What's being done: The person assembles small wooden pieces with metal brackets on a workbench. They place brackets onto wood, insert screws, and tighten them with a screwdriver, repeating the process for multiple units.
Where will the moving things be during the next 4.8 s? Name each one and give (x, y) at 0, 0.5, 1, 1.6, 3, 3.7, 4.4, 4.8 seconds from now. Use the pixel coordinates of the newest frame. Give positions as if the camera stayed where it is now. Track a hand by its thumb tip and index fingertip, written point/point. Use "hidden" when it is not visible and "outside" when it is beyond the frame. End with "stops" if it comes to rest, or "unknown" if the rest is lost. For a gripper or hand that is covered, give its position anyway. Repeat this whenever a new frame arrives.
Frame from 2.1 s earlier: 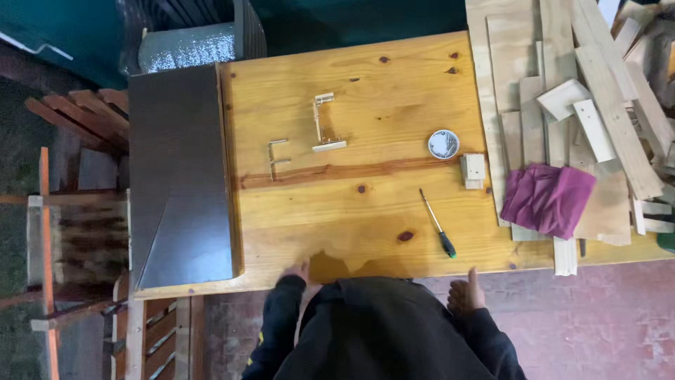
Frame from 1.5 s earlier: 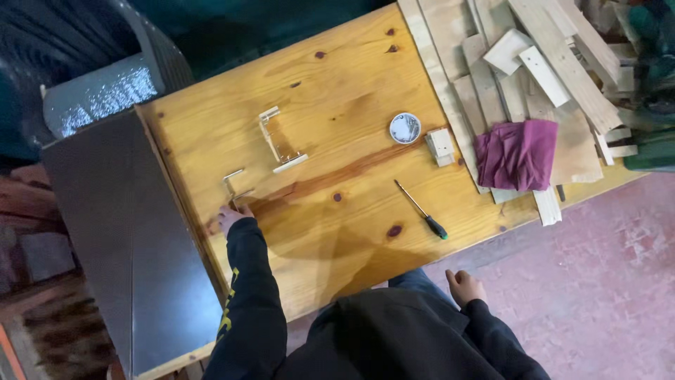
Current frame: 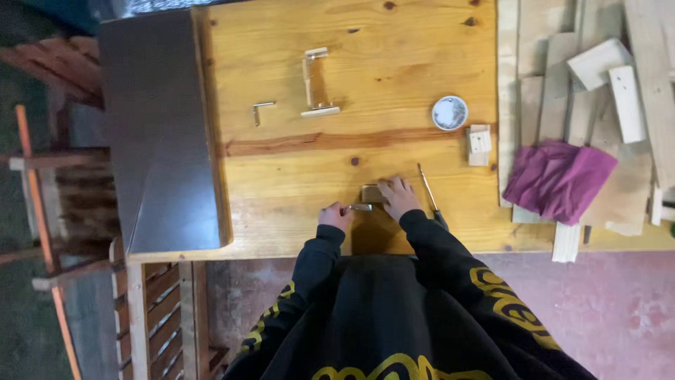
metal L-bracket: (359, 208) (371, 198) stops
left hand: (351, 208)/(345, 212) (362, 199)/(357, 202) (365, 200)/(359, 197) (369, 199)/(366, 191) (370, 202)/(368, 194) (367, 201)/(365, 193) (373, 221)/(369, 212) (376, 216)/(376, 211)
right hand: (383, 204)/(380, 185) (383, 197)/(383, 199) (381, 197)/(384, 196) (382, 196)/(385, 198) (383, 198)/(390, 201) (381, 197)/(390, 200) (382, 198)/(391, 199) (382, 195)/(386, 192)

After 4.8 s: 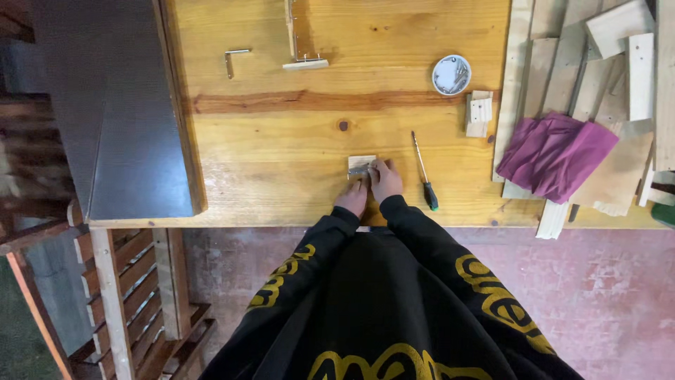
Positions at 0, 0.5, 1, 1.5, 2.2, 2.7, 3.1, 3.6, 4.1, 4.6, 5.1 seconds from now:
left hand: (362, 191)/(363, 186) (354, 174)/(357, 161) (355, 172)/(353, 165) (354, 175)/(352, 167) (355, 174)/(354, 167) (354, 175)/(341, 171) (355, 189)/(347, 183) (348, 172)/(349, 163) (350, 171)/(351, 162) (348, 172)/(348, 160) (355, 195)/(357, 172)

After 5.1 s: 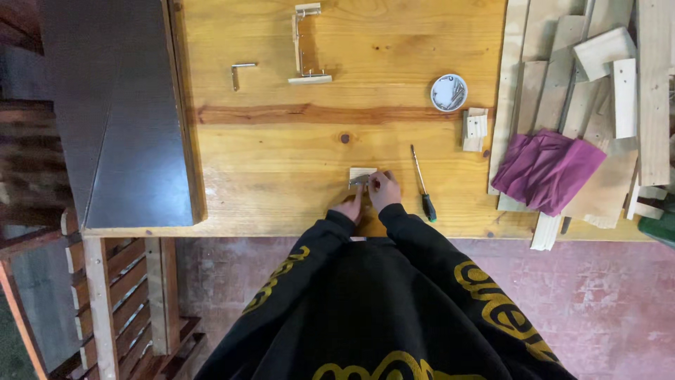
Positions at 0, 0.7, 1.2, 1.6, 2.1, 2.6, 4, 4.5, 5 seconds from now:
left hand: (360, 208)/(363, 186) (367, 203)/(369, 186) (370, 202)/(368, 187) (370, 201)/(370, 191) (370, 201)/(372, 198) (373, 205)/(373, 192) (376, 192)/(368, 181) (377, 187)/(373, 175) (375, 190)/(367, 175)
right hand: (371, 181)/(371, 180) (470, 93)/(470, 90) (458, 84)/(458, 80) (448, 86)/(448, 83) (436, 89)/(438, 88) (387, 181)/(386, 177) (377, 183)/(379, 187) (372, 183)/(376, 177) (372, 184)/(373, 180)

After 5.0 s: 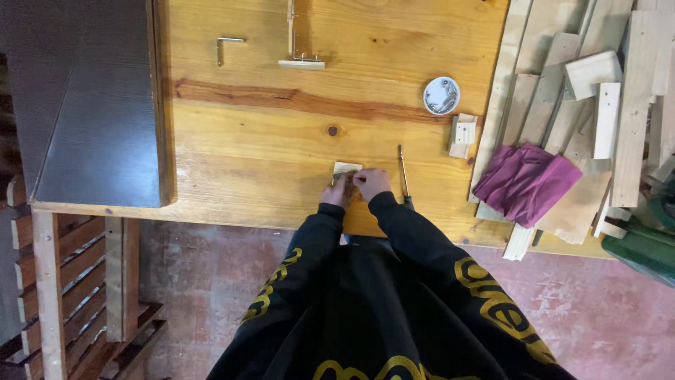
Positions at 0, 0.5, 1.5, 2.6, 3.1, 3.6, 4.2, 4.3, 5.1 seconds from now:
screwdriver with black and green handle: (405, 185) (407, 190) (376, 196) (364, 188) (361, 185) stops
right hand: (352, 181)/(353, 178) (401, 213)/(418, 205) (388, 209)/(383, 204) (369, 195)/(372, 198) (370, 190)/(368, 193) (360, 191)/(364, 195) (368, 187)/(365, 189) (362, 193)/(365, 193) (361, 195)/(362, 196)

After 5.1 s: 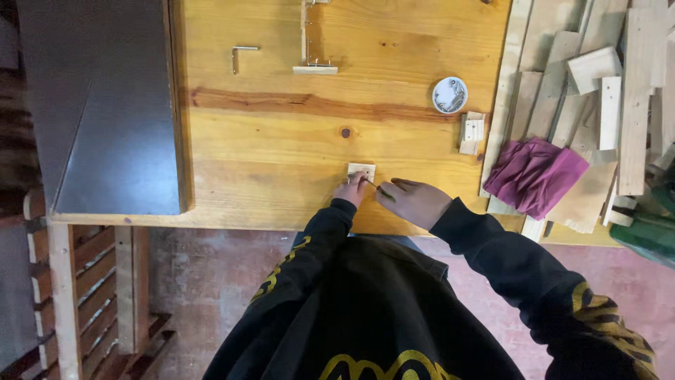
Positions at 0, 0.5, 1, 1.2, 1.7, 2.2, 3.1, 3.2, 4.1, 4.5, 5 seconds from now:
screwdriver with black and green handle: (378, 188) (378, 185) (378, 187) (376, 184) (371, 182) (371, 181) (375, 183) (377, 183) (429, 188) stops
left hand: (368, 181)/(366, 175) (368, 181)/(366, 175) (369, 180)/(367, 175) (368, 180)/(367, 176) (367, 180)/(367, 175) (368, 180)/(366, 174) (368, 180)/(367, 175) (368, 181)/(368, 177) (342, 230)/(339, 227) (331, 237)/(326, 234) (328, 239)/(321, 228)
right hand: (383, 196)/(384, 197) (382, 193)/(388, 186) (383, 193)/(393, 192) (382, 194)/(386, 190) (383, 190)/(382, 188) (388, 188)/(379, 195) (391, 186)/(387, 195) (388, 188)/(386, 194) (433, 189)/(454, 185) (446, 103)/(441, 103) (436, 111)/(439, 106)

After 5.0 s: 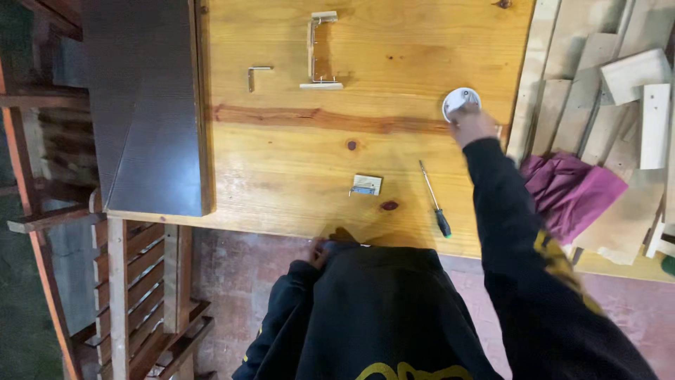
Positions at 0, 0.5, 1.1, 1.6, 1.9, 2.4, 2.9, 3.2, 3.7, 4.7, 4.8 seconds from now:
screwdriver with black and green handle: (437, 204) (437, 204) (437, 204) (437, 204) (437, 204) (437, 204) (437, 204) (437, 204) (432, 197) (376, 207) (377, 206)
left hand: (333, 250)/(328, 238) (352, 210)/(346, 180) (360, 195)/(364, 183) (362, 193)/(368, 174) (361, 195)/(369, 169) (364, 195)/(363, 183) (366, 188)/(365, 182) (365, 186)/(364, 185) (371, 189)/(367, 185) (370, 183)/(365, 180) (369, 184)/(365, 180)
right hand: (450, 122)/(454, 117) (370, 190)/(372, 189) (363, 191)/(364, 190) (366, 192)/(364, 194) (366, 193)/(364, 194) (361, 194)/(364, 190) (370, 190)/(370, 191) (380, 188)/(384, 186) (434, 205)/(443, 205) (387, 216)/(382, 211) (387, 216)/(382, 211)

